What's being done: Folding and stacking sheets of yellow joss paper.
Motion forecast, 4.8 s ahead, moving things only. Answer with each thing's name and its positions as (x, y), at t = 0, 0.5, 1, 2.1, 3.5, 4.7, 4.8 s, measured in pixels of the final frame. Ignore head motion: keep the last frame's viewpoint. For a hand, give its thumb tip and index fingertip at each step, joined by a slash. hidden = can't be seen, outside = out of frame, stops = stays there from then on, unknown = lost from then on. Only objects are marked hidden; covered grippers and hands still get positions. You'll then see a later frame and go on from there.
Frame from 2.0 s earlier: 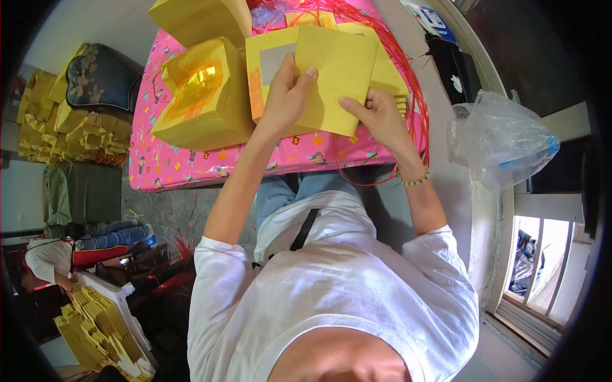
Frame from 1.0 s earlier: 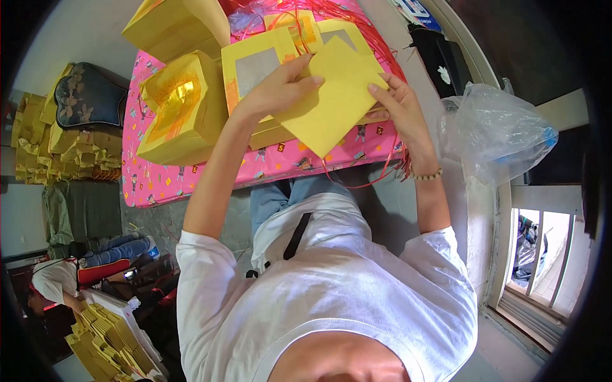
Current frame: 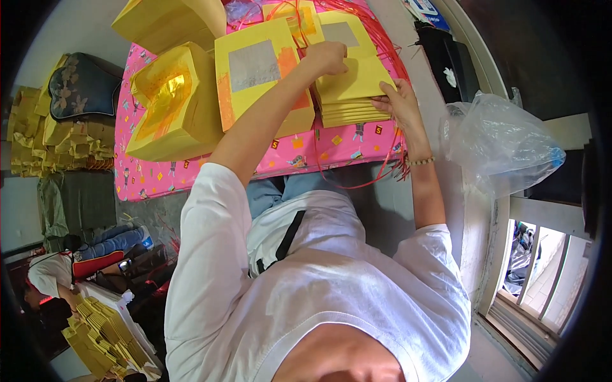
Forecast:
silver-foil yellow joss paper bundle: (256, 69) (256, 69) (256, 69) (256, 69) (257, 67) (247, 43) (251, 38)
left hand: (343, 70)/(342, 56) (343, 77)/(339, 64) (350, 65)/(348, 49) (280, 115)/(275, 90) (275, 106)/(272, 101) (213, 84)/(211, 69) (208, 84)/(203, 71)
right hand: (382, 81)/(382, 81) (353, 85)/(361, 82) (345, 105)/(353, 101) (312, 107)/(312, 88) (312, 98)/(311, 91) (291, 55)/(302, 18) (293, 51)/(308, 13)

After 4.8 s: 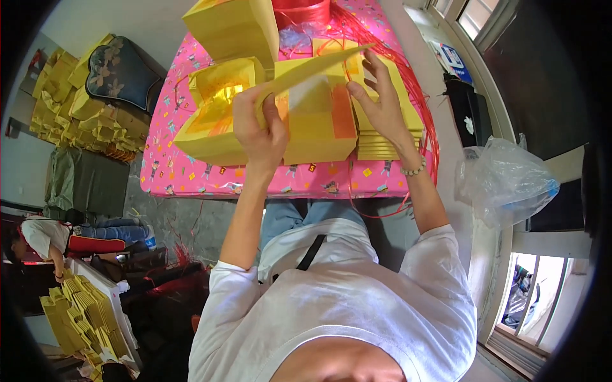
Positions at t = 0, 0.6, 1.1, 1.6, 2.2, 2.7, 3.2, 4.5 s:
silver-foil yellow joss paper bundle: (311, 69) (315, 85) (316, 87) (339, 102) (326, 85) (329, 94) (328, 87) (336, 93)
left hand: (272, 99)/(273, 87) (271, 101)/(262, 87) (271, 100)/(262, 84) (320, 103)/(320, 76) (313, 89)/(294, 67) (315, 101)/(307, 77) (321, 76)/(318, 74) (326, 83)/(330, 83)
right hand: (346, 87)/(362, 56) (373, 71)/(363, 64) (378, 68)/(366, 64) (356, 68)/(335, 65) (331, 105)/(334, 74) (331, 109)/(334, 88) (333, 84)/(333, 72) (344, 80)/(340, 76)

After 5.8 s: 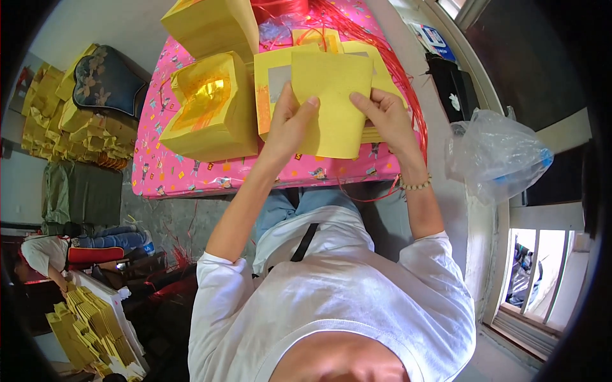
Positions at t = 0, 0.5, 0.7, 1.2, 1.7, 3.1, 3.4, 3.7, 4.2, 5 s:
silver-foil yellow joss paper bundle: (330, 103) (336, 104) (338, 104) (367, 84) (370, 99) (361, 108) (363, 104) (358, 100) (368, 95) (368, 95)
left hand: (320, 100)/(317, 79) (326, 97)/(326, 80) (330, 95)/(329, 80) (368, 69)/(368, 63) (369, 93)/(367, 82) (370, 92)/(368, 74) (359, 95)/(361, 76) (277, 127)/(274, 101) (194, 138)/(182, 118) (195, 131)/(191, 122)
right hand: (358, 91)/(350, 92) (354, 121)/(348, 120) (354, 132)/(348, 131) (384, 107)/(377, 115) (372, 107)/(367, 119) (375, 111)/(375, 100) (379, 102)/(378, 92) (356, 90)/(350, 83) (234, 121)/(231, 108) (221, 122)/(227, 115)

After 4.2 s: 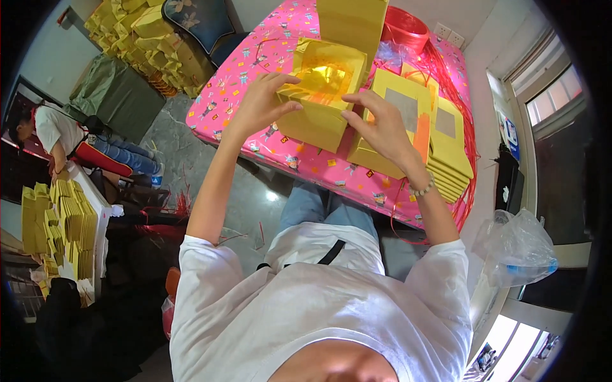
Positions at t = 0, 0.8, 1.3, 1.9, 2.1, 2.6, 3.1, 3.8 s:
gold-foil yellow joss paper bundle: (325, 76) (321, 76) (325, 75) (325, 75) (324, 74) (328, 72) (332, 57) (388, 108)
left hand: (298, 106)/(296, 82) (301, 101)/(296, 90) (304, 99)/(296, 90) (304, 100)/(298, 92) (303, 101)/(297, 93) (323, 110)/(311, 87) (308, 66)/(310, 60) (376, 127)/(382, 125)
right hand: (350, 114)/(351, 102) (334, 107)/(338, 104) (335, 104)/(338, 105) (335, 103)/(339, 106) (334, 102)/(339, 107) (336, 89)/(341, 89) (350, 69)/(356, 60) (380, 127)/(380, 107)

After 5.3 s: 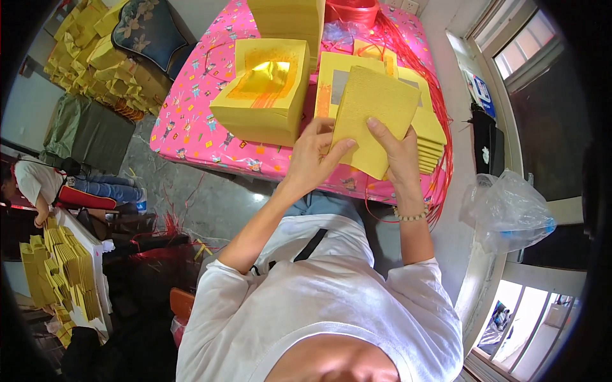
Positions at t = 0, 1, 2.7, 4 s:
gold-foil yellow joss paper bundle: (375, 120) (376, 126) (346, 139) (314, 137)
left hand: (353, 143)/(347, 139) (345, 161)/(329, 163) (332, 121)/(334, 110) (306, 131)/(295, 108)
right hand: (372, 119)/(375, 108) (377, 123)/(378, 111) (361, 118)/(356, 108) (347, 171)/(345, 169)

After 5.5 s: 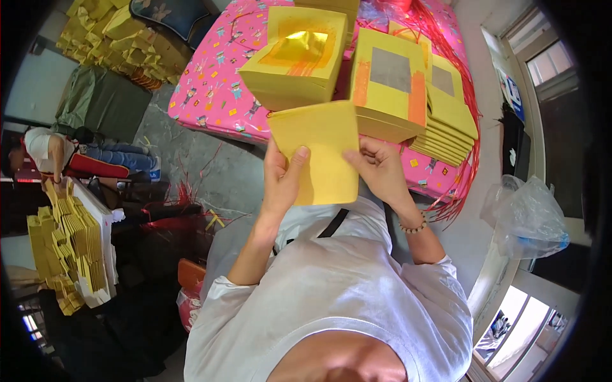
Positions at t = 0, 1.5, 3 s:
gold-foil yellow joss paper bundle: (318, 153) (229, 95) (210, 92)
left hand: (305, 145)/(295, 121) (222, 96)/(210, 101) (278, 80)/(273, 69)
right hand: (343, 154)/(343, 158) (335, 85)/(338, 73) (320, 75)/(327, 78)

